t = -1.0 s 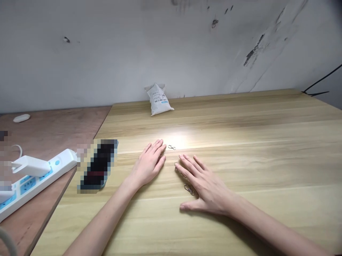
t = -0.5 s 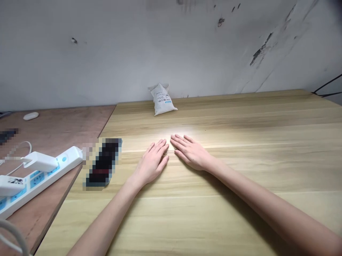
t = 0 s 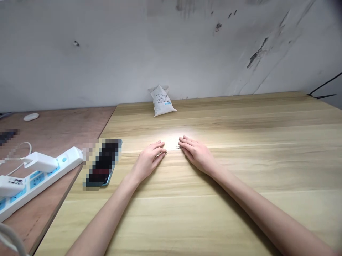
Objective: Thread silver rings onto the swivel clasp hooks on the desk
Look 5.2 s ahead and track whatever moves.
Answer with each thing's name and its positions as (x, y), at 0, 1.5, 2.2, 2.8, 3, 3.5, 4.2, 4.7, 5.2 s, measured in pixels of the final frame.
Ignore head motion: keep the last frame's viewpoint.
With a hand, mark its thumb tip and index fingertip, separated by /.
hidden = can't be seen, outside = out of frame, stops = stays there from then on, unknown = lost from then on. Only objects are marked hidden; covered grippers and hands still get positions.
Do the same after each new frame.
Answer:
silver swivel clasp hook: hidden (179, 149) (178, 151) (177, 151) (177, 155) (177, 154) (176, 152) (175, 154) (173, 156)
left hand: (164, 154)/(166, 153) (179, 152)/(179, 155) (177, 158)/(178, 156) (170, 154)/(170, 157) stops
right hand: (183, 148)/(177, 144) (182, 151)/(179, 152) (182, 156)/(180, 158) (181, 154)/(179, 153) (181, 154)/(181, 159) (182, 155)/(181, 161) (180, 150)/(178, 150) (177, 158)/(170, 158) (179, 156)/(174, 161)

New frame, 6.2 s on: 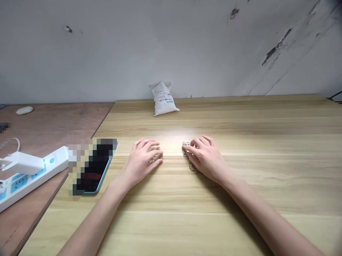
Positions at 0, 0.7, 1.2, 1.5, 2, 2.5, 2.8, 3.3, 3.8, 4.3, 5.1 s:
silver swivel clasp hook: hidden (181, 155) (180, 155) (180, 157) (177, 158) (173, 161) (175, 161) (179, 164) (178, 162) stops
small silver ring: hidden (164, 157) (174, 168) (173, 166) (172, 163) (171, 160) (173, 161) (173, 162) (172, 163) (173, 161) (175, 162)
left hand: (160, 158)/(162, 156) (161, 157)/(163, 158) (166, 161)/(168, 162) (175, 168)/(176, 169) (174, 164)/(175, 166) (170, 161)/(171, 162) (170, 161)/(175, 161) (169, 161)/(173, 161) (171, 162)/(176, 161) (169, 161)/(171, 162) (173, 163)/(173, 165)
right hand: (189, 151)/(184, 150) (186, 153)/(186, 158) (185, 154)/(186, 158) (184, 155)/(185, 159) (182, 159)/(181, 164) (178, 163)/(175, 164) (179, 162)/(175, 161) (183, 160)/(177, 159) (182, 161)/(184, 170) (183, 160)/(182, 162) (179, 164)/(175, 159)

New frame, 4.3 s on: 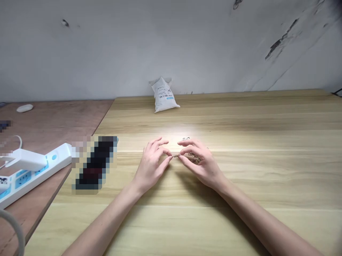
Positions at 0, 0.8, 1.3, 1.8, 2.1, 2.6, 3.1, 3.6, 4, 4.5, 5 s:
silver swivel clasp hook: (177, 156) (176, 157) (175, 156) (177, 154) (178, 154) (186, 140) stops
small silver ring: (174, 156) (175, 158) (174, 156) (175, 155) (175, 154) (182, 139) stops
silver swivel clasp hook: hidden hidden hidden hidden hidden hidden hidden hidden (190, 148) (185, 151) (179, 157)
left hand: (170, 157)/(171, 157) (173, 159)/(174, 160) (173, 158)/(173, 152) (173, 160)/(173, 161) (168, 155)/(170, 151) (155, 151)/(157, 150) (160, 152)/(163, 148) (165, 155)/(167, 155) (165, 154)/(166, 157) (166, 155)/(169, 153) (167, 154)/(169, 154)
right hand: (183, 155)/(182, 157) (179, 160)/(175, 155) (179, 158)/(174, 158) (180, 161)/(176, 162) (184, 155)/(181, 156) (193, 148)/(192, 149) (194, 143)/(195, 149) (194, 144)/(193, 150) (194, 146)/(192, 150) (188, 152)/(187, 156) (184, 158)/(184, 162)

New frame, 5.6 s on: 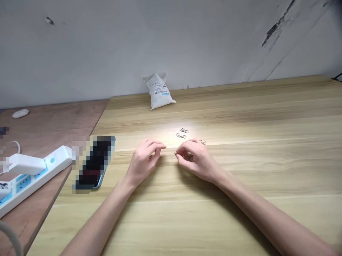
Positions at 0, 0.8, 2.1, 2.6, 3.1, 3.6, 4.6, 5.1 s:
small silver ring: (165, 150) (165, 149) (165, 148) (165, 146) (170, 149) (170, 150) (171, 150) (172, 155)
left hand: (161, 149)/(166, 149) (162, 151)/(167, 150) (164, 150)/(166, 149) (163, 148)/(165, 145) (165, 152)/(167, 153) (167, 153)/(169, 155) (166, 152)/(168, 154) (168, 156)/(173, 153)
right hand: (180, 155)/(181, 159) (180, 157)/(179, 159) (181, 155)/(180, 156) (181, 155)/(180, 155) (180, 149)/(177, 152) (180, 149)/(179, 151) (179, 150)/(179, 152) (179, 155)/(177, 157)

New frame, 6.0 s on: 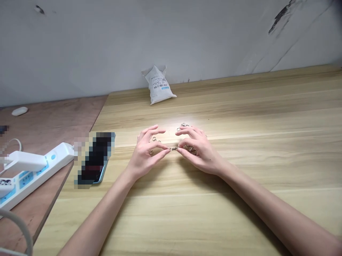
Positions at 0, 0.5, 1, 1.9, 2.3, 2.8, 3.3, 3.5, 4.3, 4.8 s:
right hand: (180, 149)/(181, 153) (179, 153)/(179, 156) (180, 151)/(180, 156) (180, 146)/(180, 150) (179, 147)/(178, 151) (180, 144)/(180, 147) (180, 145)/(181, 149) (180, 147)/(180, 151) (180, 145)/(180, 150) (174, 150)/(170, 152)

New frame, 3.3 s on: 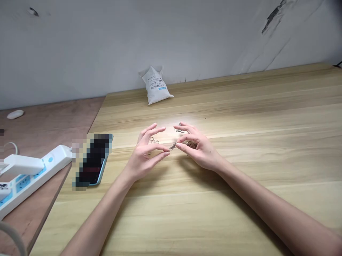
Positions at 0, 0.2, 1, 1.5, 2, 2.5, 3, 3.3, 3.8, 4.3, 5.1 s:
silver swivel clasp hook: (173, 146) (173, 148) (174, 147) (167, 149) (171, 144) (172, 148) (169, 147) (170, 148) (172, 146) (179, 140) (182, 137)
small silver ring: (170, 149) (171, 152) (171, 151) (169, 148) (166, 146) (170, 149) (169, 149) (168, 148) (170, 147) (169, 156) (167, 172)
left hand: (166, 152)/(169, 153) (167, 154)/(169, 155) (166, 153)/(168, 156) (165, 150)/(166, 151) (162, 146)/(164, 148) (167, 149)/(169, 151) (167, 149)/(167, 151) (167, 147)/(167, 151) (165, 149)/(167, 150) (145, 140)/(145, 138) (155, 144)/(157, 143)
right hand: (177, 145)/(178, 149) (177, 146)/(177, 150) (177, 144)/(177, 149) (171, 150)/(167, 152) (177, 144)/(177, 146) (176, 147)/(177, 151) (174, 146)/(176, 154) (174, 146)/(177, 155) (175, 144)/(177, 151) (180, 139)/(179, 142) (200, 136)/(198, 140)

